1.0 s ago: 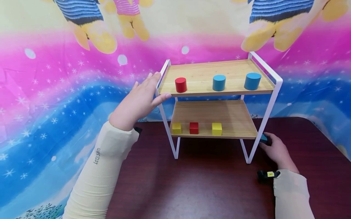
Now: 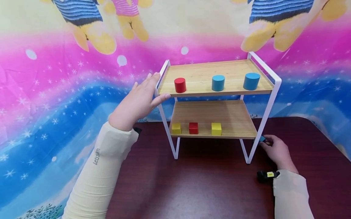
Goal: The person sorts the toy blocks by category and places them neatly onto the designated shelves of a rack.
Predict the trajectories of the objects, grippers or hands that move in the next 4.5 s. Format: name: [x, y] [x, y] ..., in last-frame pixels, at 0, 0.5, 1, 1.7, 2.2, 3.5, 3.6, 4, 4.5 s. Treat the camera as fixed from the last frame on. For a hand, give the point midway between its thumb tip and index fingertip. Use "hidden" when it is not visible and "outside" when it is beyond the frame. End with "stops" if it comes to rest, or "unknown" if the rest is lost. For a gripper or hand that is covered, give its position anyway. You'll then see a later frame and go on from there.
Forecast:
teal cube block: [262, 139] [263, 139] [264, 138] [265, 137] [266, 135] [271, 129] [271, 129] [273, 128] [276, 127]
right hand: [266, 140] [267, 141] [267, 139] [269, 136] [272, 135] [277, 129] [277, 128] [279, 127] [283, 126]

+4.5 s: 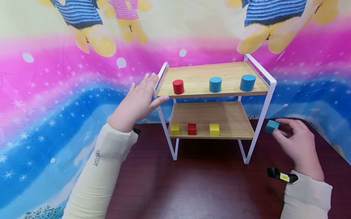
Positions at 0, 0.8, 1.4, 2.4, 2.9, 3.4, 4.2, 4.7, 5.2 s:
teal cube block: [272, 127] [274, 125] [275, 124] [278, 124] [279, 124] [272, 126] [258, 126] [253, 125] [248, 124]
right hand: [279, 126] [282, 122] [282, 122] [286, 122] [286, 123] [281, 124] [265, 124] [259, 125] [254, 124]

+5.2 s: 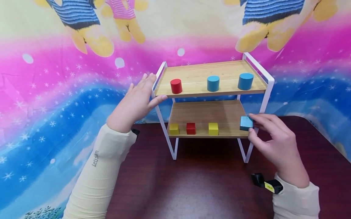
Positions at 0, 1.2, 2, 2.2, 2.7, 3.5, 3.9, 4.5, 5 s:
teal cube block: [246, 123] [233, 126] stops
right hand: [252, 123] [237, 126] [238, 126] [238, 126] [238, 127] [238, 128] [245, 126] [258, 122] [273, 117]

